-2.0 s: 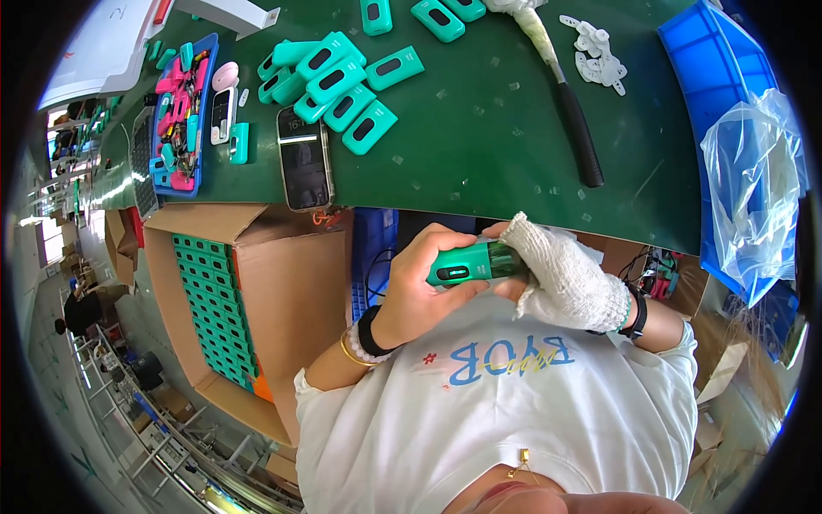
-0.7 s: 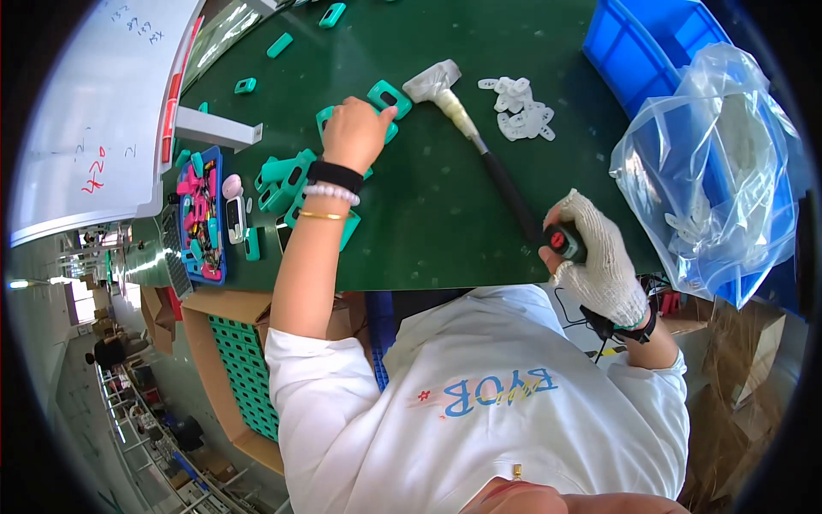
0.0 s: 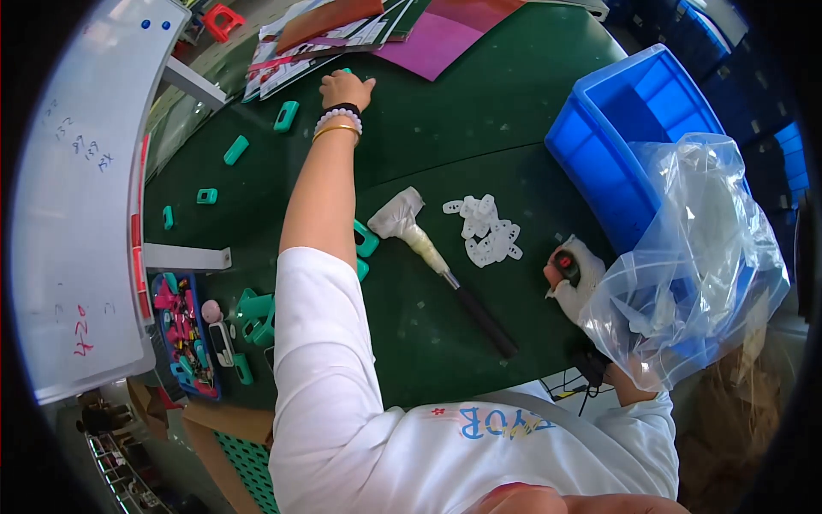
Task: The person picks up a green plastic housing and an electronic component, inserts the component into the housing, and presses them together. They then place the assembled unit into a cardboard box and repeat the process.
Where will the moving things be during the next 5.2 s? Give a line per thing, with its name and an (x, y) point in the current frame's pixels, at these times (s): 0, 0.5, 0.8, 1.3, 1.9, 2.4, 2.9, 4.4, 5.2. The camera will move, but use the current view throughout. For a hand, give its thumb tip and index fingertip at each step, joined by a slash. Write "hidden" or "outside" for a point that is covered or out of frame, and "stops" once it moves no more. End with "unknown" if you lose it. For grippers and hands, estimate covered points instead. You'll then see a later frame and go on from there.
dark green cartridge with red tip: (565, 265) (508, 243) (515, 242) (495, 400) (474, 447) (477, 446) (462, 429) (473, 425) (459, 440)
green plastic housing: (344, 73) (379, 74) (376, 376) (434, 424) (428, 440) (428, 432) (423, 439) (443, 443) (426, 454)
small white silicone insert: hidden hidden hidden (459, 403) (438, 429) (442, 412) hidden hidden hidden
left hand: (363, 79)/(335, 79) (393, 73)/(396, 80) (396, 329)/(406, 279) (451, 405)/(448, 381) (454, 428)/(445, 409) (447, 418)/(440, 405) (446, 429)/(433, 411) (469, 440)/(448, 421) (460, 454)/(431, 429)
right hand: (551, 267)/(558, 255) (513, 258)/(512, 237) (516, 254)/(517, 234) (491, 398)/(485, 396) (478, 444)/(455, 433) (488, 450)/(452, 429) (472, 445)/(467, 417) (462, 423)/(477, 431) (473, 454)/(441, 434)

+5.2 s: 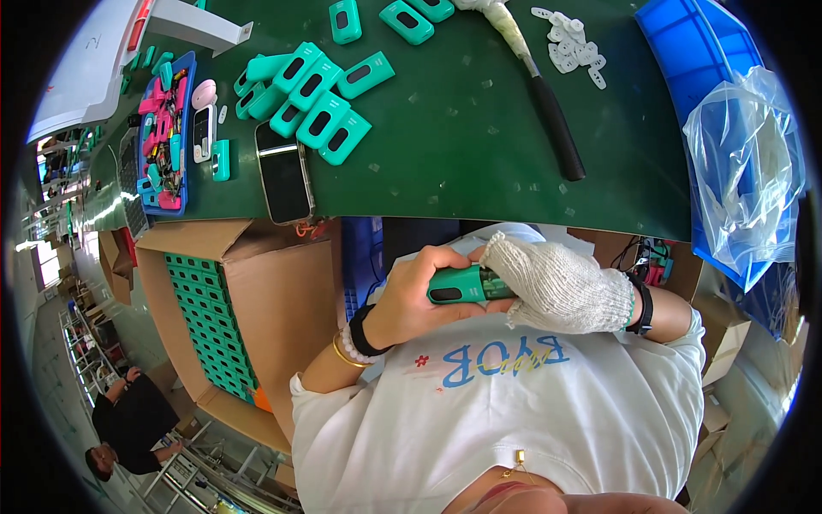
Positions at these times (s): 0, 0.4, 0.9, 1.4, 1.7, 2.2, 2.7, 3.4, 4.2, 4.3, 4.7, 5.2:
dark green cartridge with red tip: (496, 281) (498, 264) (581, 179) (599, 154) (600, 149) (605, 164) (601, 85) (529, 274) (520, 295) (535, 284) (518, 254) (527, 248)
green plastic housing: (456, 287) (454, 272) (266, 113) hidden hidden hidden hidden (261, 75) stops
green plastic housing: outside outside outside outside outside outside outside (500, 235) (480, 240) (476, 239) (483, 248) (488, 264)
left hand: (481, 311)/(458, 261) (479, 299)/(460, 249) (290, 116)/(262, 99) (339, 2)/outside outside outside outside (493, 233)/(497, 218) (488, 243)/(481, 222) (484, 244)/(476, 222) (485, 252)/(483, 226) (500, 283)/(486, 241)
right hand: (505, 311)/(478, 263) (502, 291)/(483, 248) (572, 205)/(580, 169) (586, 173)/(597, 142) (594, 163)/(605, 136) (585, 173)/(604, 148) (602, 98)/(613, 85) (529, 266)/(539, 249) (520, 297)/(513, 261) (525, 296)/(528, 256) (518, 283)/(536, 242) (513, 268)/(521, 245)

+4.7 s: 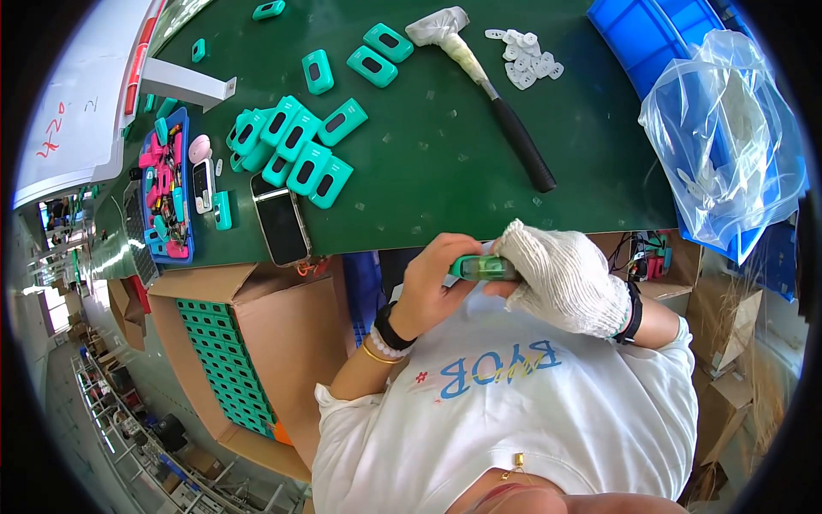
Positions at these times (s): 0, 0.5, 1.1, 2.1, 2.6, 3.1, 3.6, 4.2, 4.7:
dark green cartridge with red tip: (496, 269) (506, 261) hidden (471, 247) (477, 247) (572, 173) (612, 155) (552, 78) (588, 92)
green plastic housing: (465, 267) (472, 281) (454, 279) (268, 426) hidden hidden hidden hidden hidden
green plastic housing: outside outside outside outside outside outside outside outside (466, 212)
left hand: (470, 271)/(463, 247) (489, 298)/(468, 260) (467, 301)/(446, 257) (265, 423)/(266, 425) (235, 400)/(229, 408) outside outside outside (497, 234)/(480, 199)
right hand: (500, 295)/(510, 255) (494, 282)/(501, 259) (478, 290)/(473, 272) (478, 264)/(468, 231) (477, 262)/(465, 227) (562, 196)/(567, 178) (603, 170)/(603, 154) (558, 91)/(557, 70) (564, 103)/(571, 100)

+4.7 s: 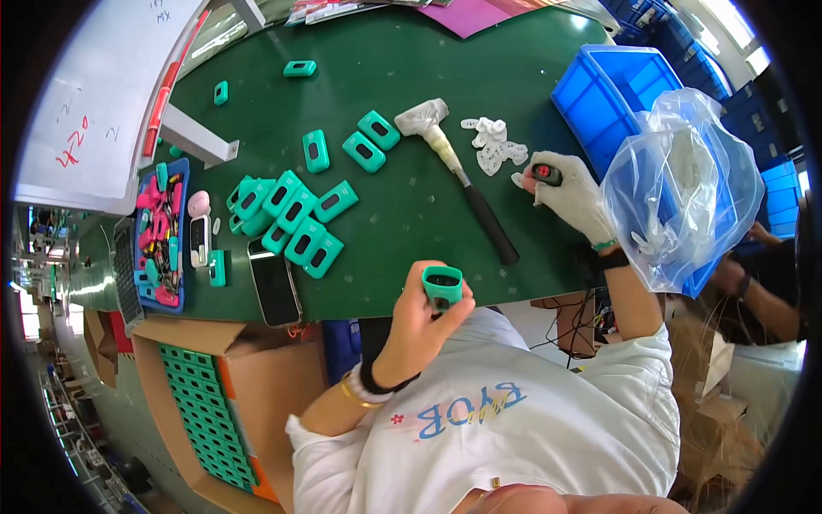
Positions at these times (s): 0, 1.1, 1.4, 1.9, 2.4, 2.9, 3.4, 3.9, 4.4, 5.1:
dark green cartridge with red tip: (546, 173) (476, 344) (472, 343) (488, 350) (482, 330) (468, 330) (477, 353) (476, 335) (472, 330) (487, 341)
green plastic housing: (442, 287) (441, 308) (436, 309) (432, 315) (431, 313) (433, 348) (444, 370) (442, 346) (426, 340) (449, 350)
small white silicone insert: (519, 180) hidden hidden (435, 313) (435, 310) hidden hidden hidden hidden hidden
left hand: (467, 304)/(452, 275) (441, 311)/(442, 292) (441, 317)/(442, 296) (436, 320)/(435, 301) (444, 326)/(433, 302) (453, 360)/(445, 325) (460, 386)/(453, 348) (459, 365)/(453, 324) (450, 364)/(436, 312) (461, 367)/(451, 327)
right hand: (525, 185)/(531, 182) (479, 344)/(447, 316) (475, 349)/(450, 312) (488, 353)/(464, 317) (472, 352)/(466, 308) (464, 352)/(465, 325) (465, 369)/(470, 349) (470, 336)/(469, 331) (476, 325)/(464, 320) (479, 357)/(462, 337)

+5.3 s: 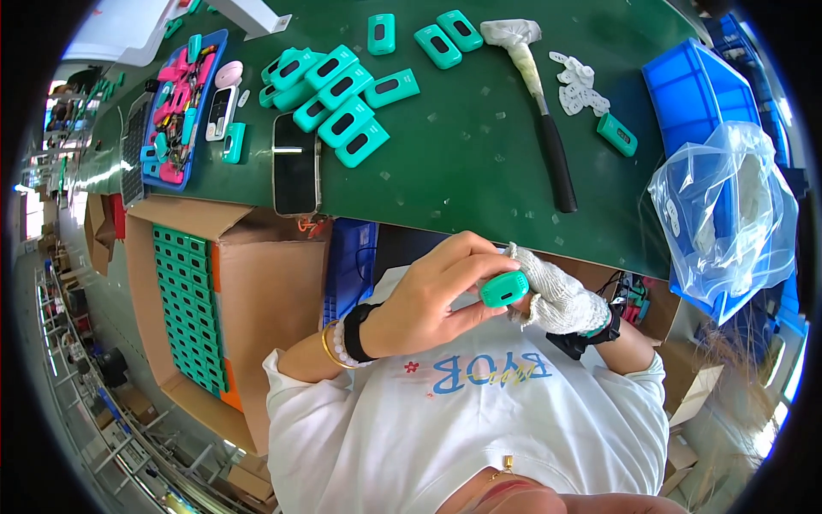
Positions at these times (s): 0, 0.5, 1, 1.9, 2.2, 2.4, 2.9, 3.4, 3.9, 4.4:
dark green cartridge with red tip: (522, 277) (515, 250) (464, 250) (544, 235) (621, 236) (615, 232) (614, 232) (623, 223) hidden hidden
green plastic housing: (505, 289) (271, 219) (195, 382) hidden hidden hidden hidden hidden hidden hidden
green plastic housing: (616, 135) (616, 135) (616, 135) (616, 135) (616, 135) (602, 136) (553, 139) (240, 183) hidden hidden
left hand: (499, 310)/(510, 261) (249, 230)/(262, 218) (193, 378)/(196, 381) (233, 258)/(206, 232) (582, 187)/(595, 148) (622, 143)/(636, 124) (563, 129)/(558, 108) (241, 171)/(255, 158) (94, 109)/(94, 124) (140, 93)/(143, 108)
right hand: (511, 300)/(499, 279) (512, 277)/(517, 242) (467, 268)/(464, 231) (525, 240)/(536, 223) (602, 242)/(613, 236) (605, 244)/(612, 235) (606, 245)/(611, 224) (614, 234)/(627, 208) (619, 232)/(629, 214) (618, 228)/(629, 216)

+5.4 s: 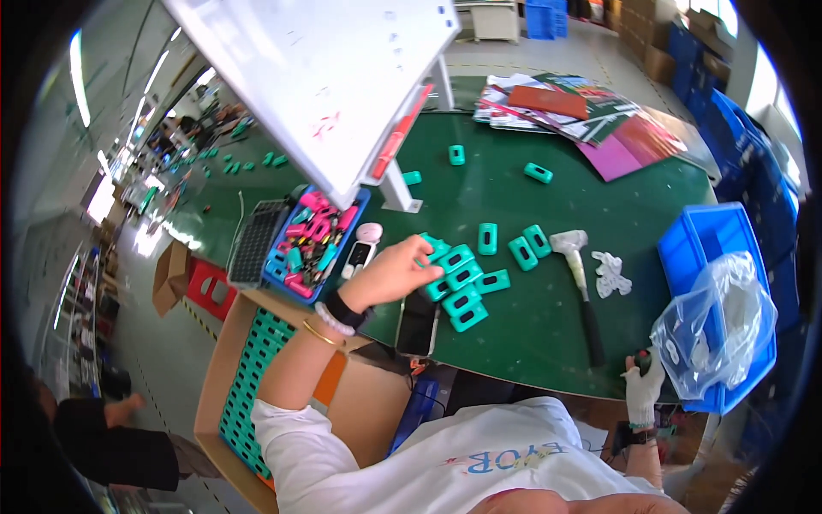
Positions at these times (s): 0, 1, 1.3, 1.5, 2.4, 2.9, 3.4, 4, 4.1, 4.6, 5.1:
dark green cartridge with red tip: (642, 361) (632, 373) (641, 357) (641, 342) (630, 261) (570, 370) (524, 423) (537, 400) (535, 402) (516, 429) (528, 399)
green plastic housing: (538, 172) (582, 216) (599, 236) (565, 320) (489, 396) (501, 373) (490, 384) (499, 391) (497, 391) (501, 395) (505, 394)
small white silicone insert: hidden hidden hidden hidden hidden (538, 360) (491, 387) (497, 395) (496, 396) hidden hidden
left hand: (440, 268)/(427, 250) (541, 177)/(537, 166) (597, 233)/(599, 220) (556, 323)/(569, 306) (501, 410)/(495, 387) (513, 388)/(499, 367) (506, 395)/(488, 376) (510, 406)/(496, 383) (508, 407)/(494, 384) (507, 411)/(499, 389) (505, 413)/(508, 387)
right hand: (638, 371)/(643, 352) (627, 383)/(633, 365) (637, 367)/(641, 350) (632, 349)/(633, 337) (626, 266)/(629, 257) (552, 369)/(558, 360) (527, 415)/(511, 397) (535, 422)/(527, 385) (538, 420)/(531, 384) (523, 444)/(507, 407) (528, 415)/(534, 389)

